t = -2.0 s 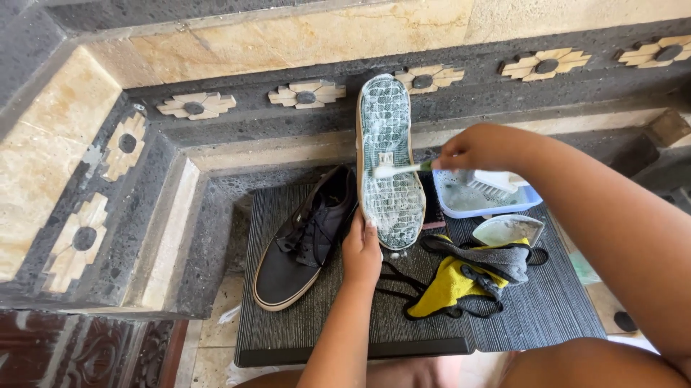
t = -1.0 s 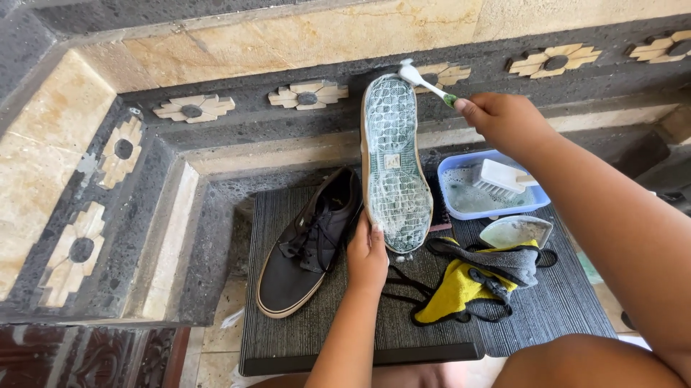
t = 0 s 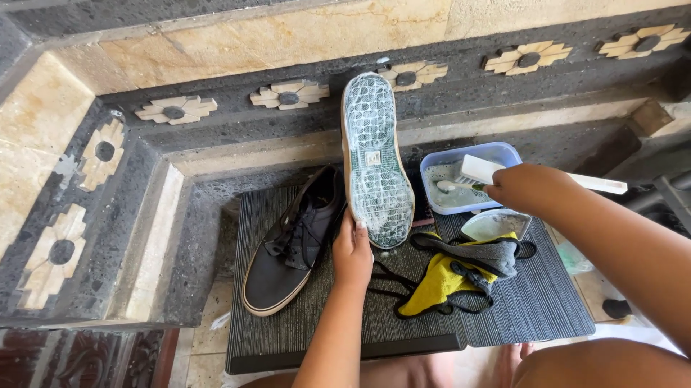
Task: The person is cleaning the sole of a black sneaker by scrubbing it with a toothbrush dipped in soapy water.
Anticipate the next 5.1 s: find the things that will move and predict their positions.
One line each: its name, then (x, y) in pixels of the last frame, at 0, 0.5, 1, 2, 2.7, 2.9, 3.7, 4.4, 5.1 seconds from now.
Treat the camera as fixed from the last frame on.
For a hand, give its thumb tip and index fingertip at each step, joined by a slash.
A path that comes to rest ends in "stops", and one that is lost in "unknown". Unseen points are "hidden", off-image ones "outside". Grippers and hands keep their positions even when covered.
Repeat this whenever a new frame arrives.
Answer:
white and green toothbrush: (478, 188) (438, 180) (419, 193) (426, 209) (433, 220) (428, 231) (425, 168) (406, 146) (390, 103)
right hand: (485, 188)/(503, 197) (461, 195)/(458, 196) (436, 198)/(432, 196) (441, 211)/(449, 212) (449, 222)/(454, 217) (443, 228)/(446, 226) (437, 173)/(447, 181) (412, 153)/(421, 160) (393, 113)/(407, 126)

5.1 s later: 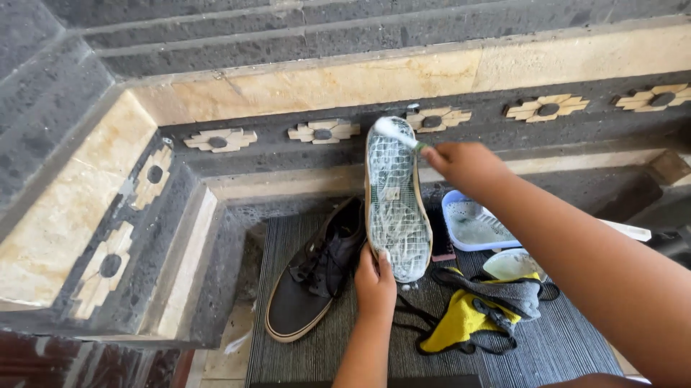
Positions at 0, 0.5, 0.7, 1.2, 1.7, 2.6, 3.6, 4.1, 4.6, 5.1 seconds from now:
white and green toothbrush: (418, 145) (423, 148) (417, 153) (424, 162) (447, 156) (489, 224) (496, 220) (494, 223) (499, 215) (495, 202)
left hand: (380, 251)/(371, 240) (387, 254)/(376, 241) (389, 253)/(378, 241) (388, 253)/(377, 241) (389, 252)/(376, 242) (389, 254)/(375, 243) (388, 253)/(376, 243) (390, 252)/(377, 242) (390, 259)/(381, 244) (391, 260)/(384, 246)
right hand: (422, 155)/(433, 167) (431, 154)/(443, 174) (422, 159)/(438, 181) (430, 167)/(450, 190) (456, 166)/(467, 183) (521, 242)/(497, 222) (510, 229)/(497, 216) (507, 229)/(498, 225) (515, 223)/(512, 211) (512, 218)/(511, 205)

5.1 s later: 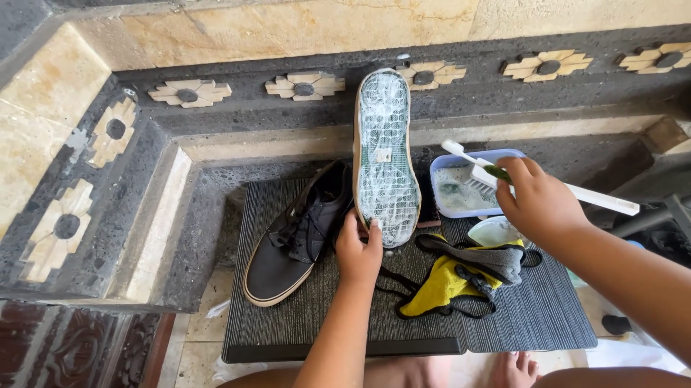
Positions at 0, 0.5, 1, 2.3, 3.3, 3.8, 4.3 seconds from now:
white and green toothbrush: (484, 165) (406, 163) (423, 105) (416, 89) (419, 222) (419, 216) (409, 215)
left hand: (374, 224)/(368, 210) (372, 220)/(361, 207) (373, 221)/(359, 209) (373, 221)/(359, 210) (358, 222)/(360, 206) stops
right hand: (500, 181)/(500, 168) (416, 163)/(417, 159) (437, 110)/(438, 116) (428, 93)/(431, 96) (430, 218)/(431, 216) (424, 215)/(432, 216) (420, 216)/(429, 214)

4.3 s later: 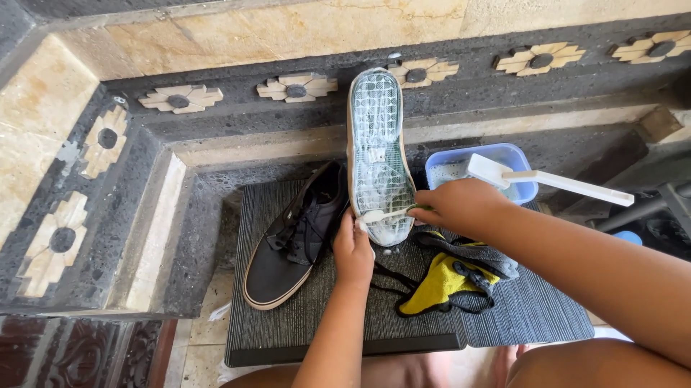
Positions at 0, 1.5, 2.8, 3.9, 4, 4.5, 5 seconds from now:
white and green toothbrush: (406, 211) (437, 191) (413, 177) (413, 85) (401, 102) (407, 101) (395, 112)
left hand: (358, 223)/(358, 205) (375, 221)/(355, 205) (376, 220)/(356, 205) stops
right hand: (418, 212)/(426, 209) (440, 193)/(456, 201) (417, 180)/(432, 184) (419, 88)/(431, 102) (403, 104)/(415, 113) (412, 102)/(425, 112) (399, 111)/(411, 120)

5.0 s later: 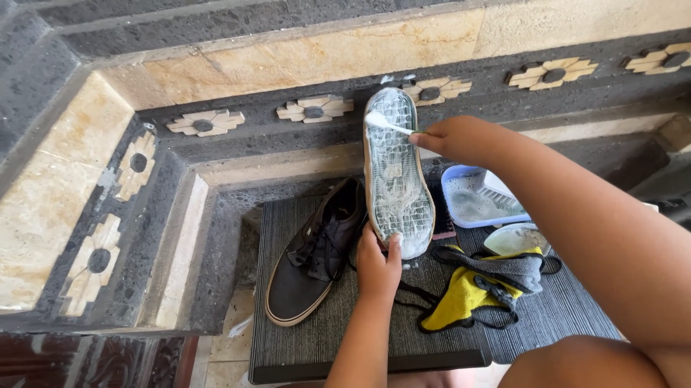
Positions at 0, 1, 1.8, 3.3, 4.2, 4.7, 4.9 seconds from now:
white and green toothbrush: (409, 133) (492, 165) (407, 115) (425, 131) (434, 137) (442, 149) (426, 165)
right hand: (414, 132)/(425, 139) (506, 182)/(504, 172) (430, 140)/(412, 118) (447, 157)/(435, 142) (456, 163)/(444, 147) (463, 170)/(451, 159) (449, 181)/(433, 171)

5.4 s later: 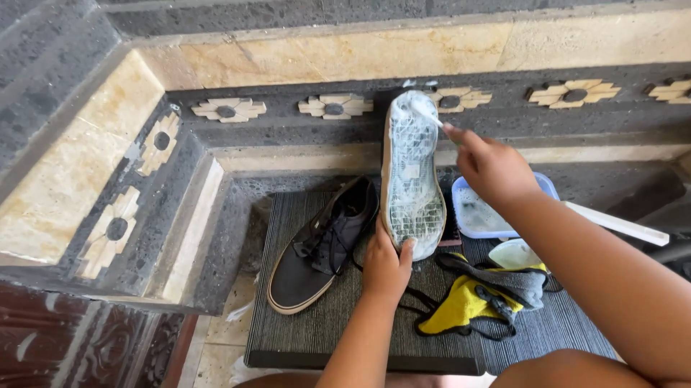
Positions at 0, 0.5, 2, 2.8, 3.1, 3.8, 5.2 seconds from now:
white and green toothbrush: (445, 127) (431, 153) (441, 132) (433, 164) (451, 148) (436, 199) (434, 232)
right hand: (463, 154)/(452, 134) (453, 180)/(440, 164) (461, 156)/(450, 142) (452, 186)/(448, 183) (474, 174)/(462, 165) (462, 219)/(444, 205) (465, 245)/(436, 235)

